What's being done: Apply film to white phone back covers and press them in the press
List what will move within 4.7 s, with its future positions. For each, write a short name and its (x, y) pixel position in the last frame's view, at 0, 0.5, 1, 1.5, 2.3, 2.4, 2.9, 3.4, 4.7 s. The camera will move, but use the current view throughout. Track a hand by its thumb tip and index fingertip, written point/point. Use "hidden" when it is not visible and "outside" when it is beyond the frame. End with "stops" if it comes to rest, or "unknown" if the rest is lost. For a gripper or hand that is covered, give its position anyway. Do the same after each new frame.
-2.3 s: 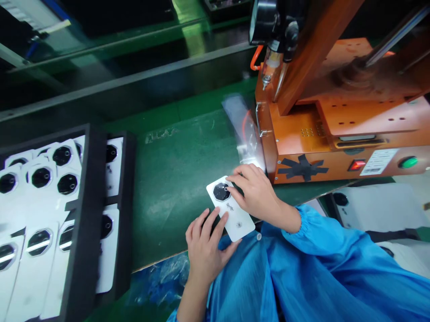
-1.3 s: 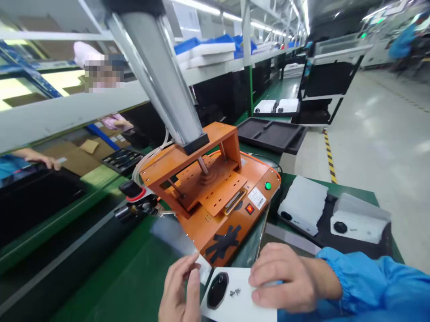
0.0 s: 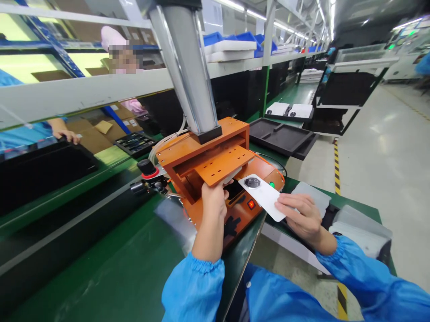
white phone back cover: (264, 196) (228, 184) (228, 186) (232, 192) stops
white phone back cover: (230, 177) (249, 269) (253, 270) (245, 245) (281, 263) (295, 246) (306, 240) (319, 234) (319, 234)
small clear film sheet: (192, 247) (192, 247) (192, 247) (192, 247) (192, 247) (192, 247) (192, 247) (192, 247) (167, 277)
left hand: (228, 172)/(223, 173) (231, 282)/(239, 298) (239, 286)/(247, 291) (236, 267)/(238, 269) (266, 289)/(267, 276) (267, 290)/(264, 268) (268, 295)/(274, 289) (205, 276)/(213, 269) (185, 316)/(180, 302)
right hand: (286, 209)/(277, 206) (234, 184)/(226, 184) (236, 187)/(228, 189) (276, 187)/(269, 180) (287, 270)/(284, 267) (299, 254)/(296, 254) unknown

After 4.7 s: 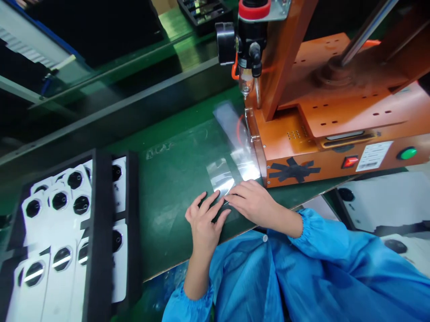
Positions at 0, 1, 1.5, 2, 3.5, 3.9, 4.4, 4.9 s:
white phone back cover: hidden outside (11, 311) (128, 255) (225, 207) (225, 207) (225, 209) (328, 213)
left hand: (226, 209)/(224, 198) (218, 236)/(197, 202) (20, 288)/(10, 295) (124, 258)/(94, 239) (243, 234)/(227, 214) (242, 234)/(227, 215) (236, 237)/(227, 217) (257, 197)/(260, 181)

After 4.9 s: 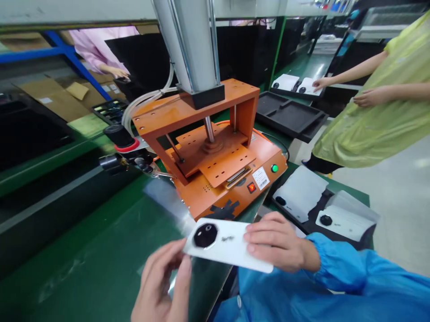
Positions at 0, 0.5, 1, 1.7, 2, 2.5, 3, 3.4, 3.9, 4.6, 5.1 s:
white phone back cover: (236, 176) (236, 176) (236, 176) (235, 164) (242, 202) (259, 256) (259, 235) (248, 227) (280, 241) (339, 221) (307, 232)
white phone back cover: (230, 244) (282, 199) (284, 194) (283, 186) (261, 167) (227, 166) (234, 173) stops
left hand: (184, 264)/(184, 245) (215, 198)/(215, 199) (222, 196)/(220, 199) (233, 160)/(227, 163) (235, 215)/(235, 223) (243, 278)/(250, 293) (238, 256)/(243, 260) (233, 246)/(233, 249) (259, 267)/(262, 256) (273, 287)/(278, 284) (164, 297)/(168, 286)
right hand: (265, 257)/(250, 252) (310, 218)/(295, 212) (311, 211)/(296, 206) (308, 202)/(296, 197) (275, 179)/(264, 174) (230, 171)/(225, 172) (256, 174)/(249, 163) (286, 179)/(276, 169) (277, 261)/(271, 246) (340, 220)/(346, 227) (234, 289)/(229, 290)

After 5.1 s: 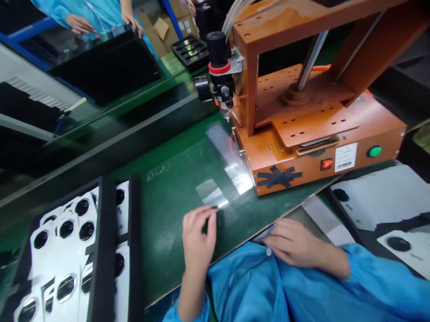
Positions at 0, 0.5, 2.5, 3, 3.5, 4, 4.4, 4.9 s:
white phone back cover: hidden hidden (49, 310) (219, 224) (221, 219) stops
small clear film sheet: (212, 195) (204, 193) stops
left hand: (214, 217)/(217, 212) (208, 202)/(205, 196) (51, 306)/(11, 303) (213, 238)/(188, 225) (238, 246)/(224, 230) stops
right hand: (268, 244)/(263, 242) (209, 197)/(206, 195) (226, 205)/(228, 208) (220, 189)/(223, 193) (212, 206)/(211, 211) (213, 200)/(214, 205) stops

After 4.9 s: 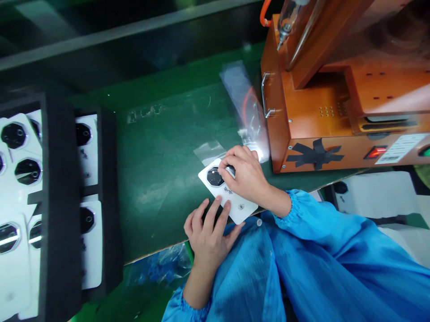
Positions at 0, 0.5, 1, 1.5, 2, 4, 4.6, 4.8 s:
white phone back cover: (388, 118) (388, 118) (388, 118) (388, 118) (388, 118) (347, 234) (370, 196) (381, 199)
white phone back cover: (228, 190) (228, 190) (231, 199) (326, 201) (410, 207) (395, 107) (404, 117) (404, 117)
left hand: (240, 220)/(229, 203) (239, 220)/(229, 203) (234, 229)/(232, 211) unknown
right hand: (223, 167)/(222, 170) (223, 168)/(221, 164) (252, 226)/(237, 213) (368, 247)/(345, 235) outside (388, 122)/(384, 103) (424, 182)/outside (421, 180)/(427, 159)

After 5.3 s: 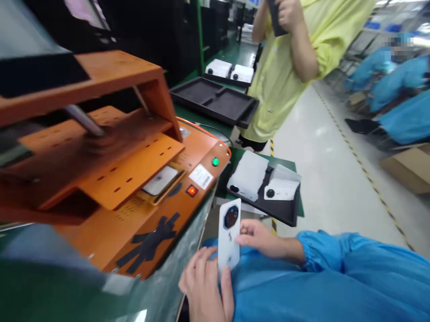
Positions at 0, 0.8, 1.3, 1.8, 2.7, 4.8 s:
white phone back cover: (229, 235) (281, 196) (250, 225) hidden hidden hidden
left hand: (222, 271)/(221, 257) (232, 280)/(234, 273) outside outside outside unknown
right hand: (241, 238)/(236, 235) (278, 192)/(282, 191) outside outside outside outside

